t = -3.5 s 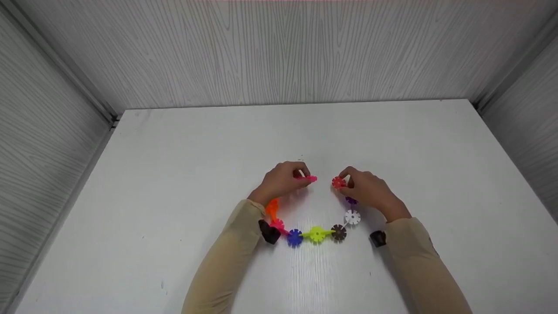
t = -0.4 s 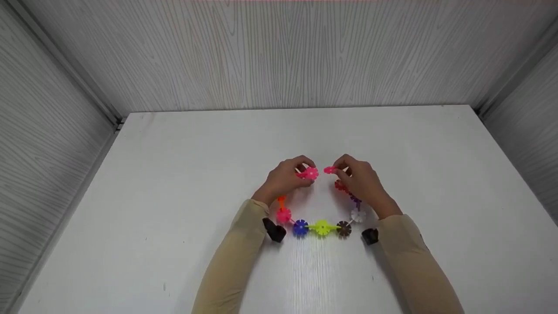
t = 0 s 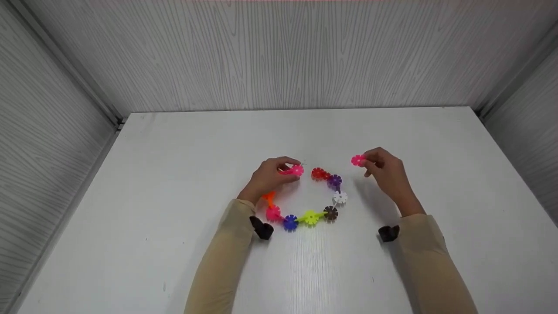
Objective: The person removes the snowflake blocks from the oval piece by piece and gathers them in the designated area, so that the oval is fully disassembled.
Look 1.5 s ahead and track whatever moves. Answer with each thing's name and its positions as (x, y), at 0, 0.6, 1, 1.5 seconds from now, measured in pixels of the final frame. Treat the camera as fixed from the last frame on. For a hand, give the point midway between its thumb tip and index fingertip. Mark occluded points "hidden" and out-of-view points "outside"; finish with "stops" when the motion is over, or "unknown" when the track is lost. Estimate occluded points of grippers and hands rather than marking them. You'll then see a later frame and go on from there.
pink snowflake block: (358, 160) (360, 164) (363, 166) (364, 173)
right hand: (358, 155) (360, 157) (364, 160) (365, 167)

